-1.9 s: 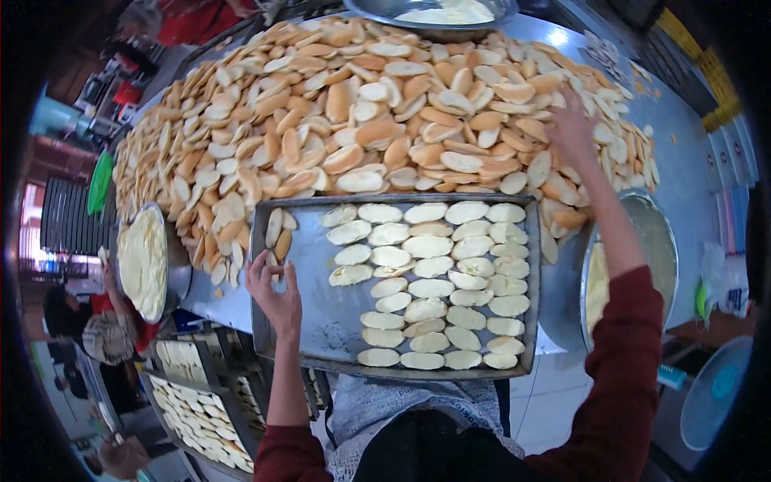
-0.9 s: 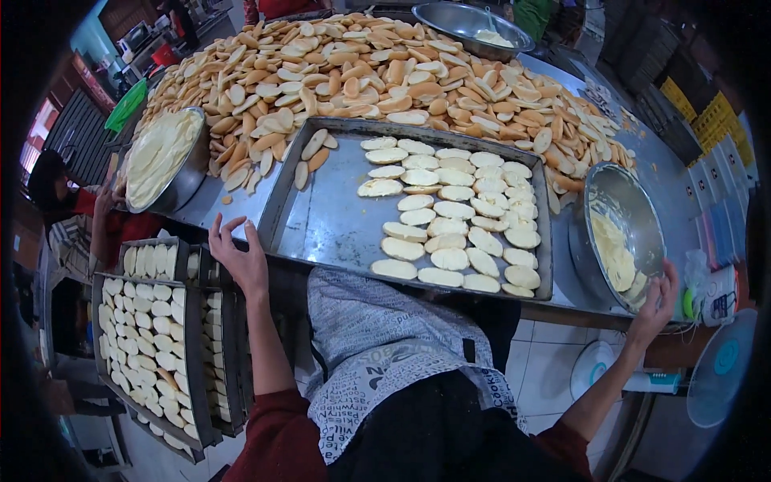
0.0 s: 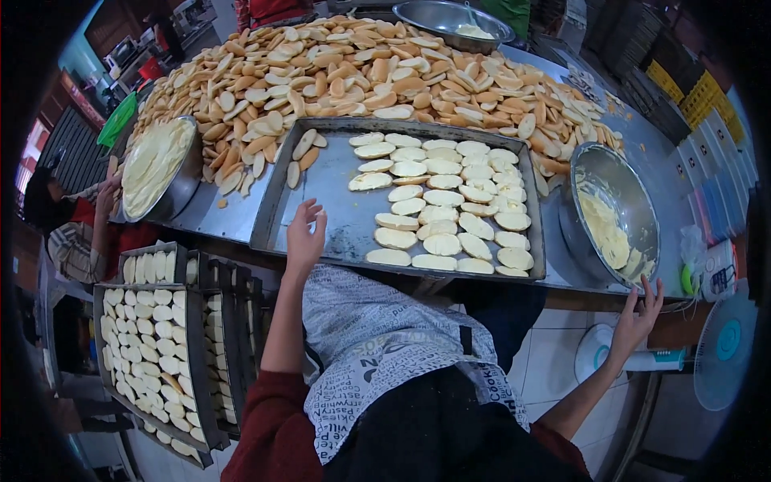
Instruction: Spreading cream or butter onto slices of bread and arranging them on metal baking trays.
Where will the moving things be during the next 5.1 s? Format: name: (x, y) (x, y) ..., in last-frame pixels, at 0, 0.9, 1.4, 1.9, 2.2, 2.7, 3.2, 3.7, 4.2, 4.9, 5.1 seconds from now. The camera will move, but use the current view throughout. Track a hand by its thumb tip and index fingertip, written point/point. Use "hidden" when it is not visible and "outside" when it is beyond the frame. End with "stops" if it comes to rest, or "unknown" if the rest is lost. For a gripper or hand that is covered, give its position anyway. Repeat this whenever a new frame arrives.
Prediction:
buttered oval bread slice: (366, 139) (366, 139) (366, 139) (366, 139) (366, 139) (366, 139) (366, 139) (366, 139) (367, 143) (352, 138) (350, 139)
left hand: (324, 214)/(314, 200) (362, 176)/(346, 164) (353, 203)/(351, 176) (349, 200)/(350, 180) (344, 204)/(345, 181) (376, 201)/(377, 179) (361, 198)/(359, 175) (358, 197)/(351, 179) (351, 161)/(349, 143) (339, 143)/(333, 139) (335, 140)/(333, 141)
right hand: (638, 291)/(645, 277) (636, 273)/(641, 262) (637, 262)/(640, 250) (464, 191)/(460, 176) (438, 186)/(438, 180) (435, 193)/(431, 188) (435, 183)/(432, 177) (434, 181)/(432, 172) (490, 191)/(495, 188) (622, 288)/(629, 277) (625, 285)/(630, 275)

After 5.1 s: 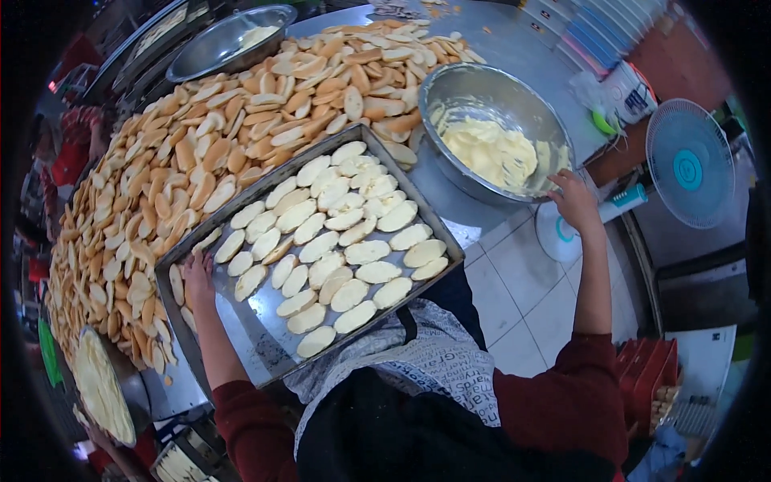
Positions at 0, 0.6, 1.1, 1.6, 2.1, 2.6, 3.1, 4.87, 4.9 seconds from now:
buttered oval bread slice: (207, 240) (181, 255) (267, 229) (257, 235) (245, 246) (211, 244) (221, 237) stops
butter-coated spatula: (540, 169) (530, 155) (353, 206) (337, 216) (310, 237) (413, 161) (520, 156) (538, 169) (538, 169)
left hand: (198, 248)/(197, 248) (174, 269)/(172, 266) (253, 239)/(238, 222) (251, 244)/(234, 226) (238, 253)/(222, 238) (207, 248)/(197, 248) (215, 251)/(208, 246) (218, 277)/(215, 272) (218, 275)/(216, 270)
right hand: (551, 194)/(550, 180) (562, 170)/(553, 168) (440, 230)/(404, 208) (425, 232)/(381, 215) (403, 242)/(356, 228) (477, 202)/(456, 175) (553, 195)/(544, 165) (287, 247)/(272, 227) (284, 247)/(270, 228)

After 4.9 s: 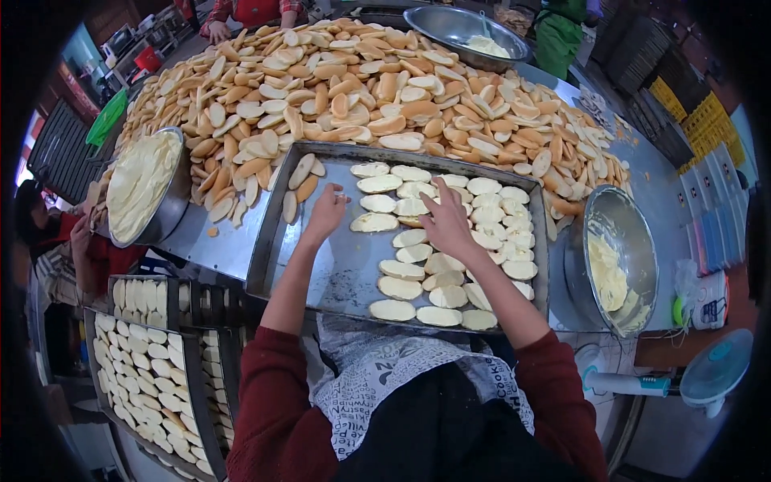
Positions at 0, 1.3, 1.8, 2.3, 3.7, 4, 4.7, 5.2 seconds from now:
buttered oval bread slice: (375, 222) (371, 223) (369, 222) hidden (361, 222) (368, 222) (356, 244) (357, 245)
left hand: (340, 196)/(340, 190) (336, 210)/(331, 209) (349, 234)/(346, 204) (385, 221)/(386, 204) (392, 227)/(380, 198) (350, 230)/(338, 196) (341, 263)/(329, 228) (337, 235)/(358, 223)
right hand: (424, 221)/(423, 198) (409, 229)/(401, 220) (440, 223)/(442, 216) (445, 226)/(442, 222) (441, 225)/(436, 223) (442, 220)/(435, 218) (430, 226)/(422, 222) (460, 229)/(451, 226)

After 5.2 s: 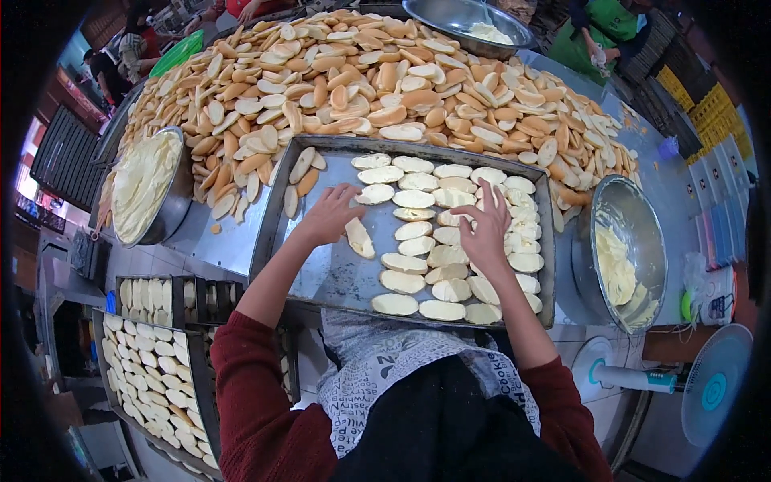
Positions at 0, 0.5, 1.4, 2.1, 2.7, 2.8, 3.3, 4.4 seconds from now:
buttered oval bread slice: (359, 237) (370, 215) stops
left hand: (340, 227)/(361, 214) (352, 226)/(351, 202) (345, 232)/(337, 211) (341, 212)/(335, 192) (257, 224)/(224, 204) (249, 230)/(217, 209) (215, 242)/(243, 198) (227, 222)/(258, 176)
right hand: (465, 220)/(455, 217) (501, 236)/(494, 229) (538, 245)/(533, 235) (616, 271)/(619, 259) (654, 303)/(674, 303) (656, 299)/(680, 303) (681, 336)/(666, 286) (669, 317)/(665, 284)

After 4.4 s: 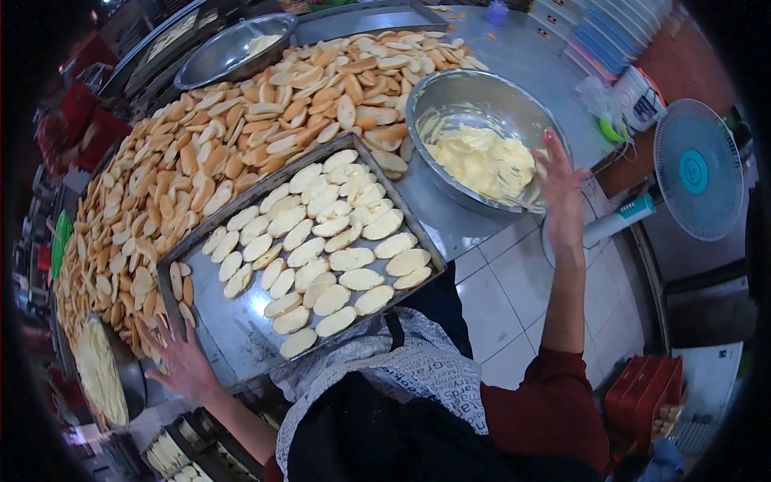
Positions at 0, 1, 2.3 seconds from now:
left hand: (144, 372)/(144, 324) (154, 417)/(142, 370) (165, 407)/(156, 353)
right hand: (571, 168)/(542, 138) (511, 159)/(504, 133) (437, 189)/(412, 181)

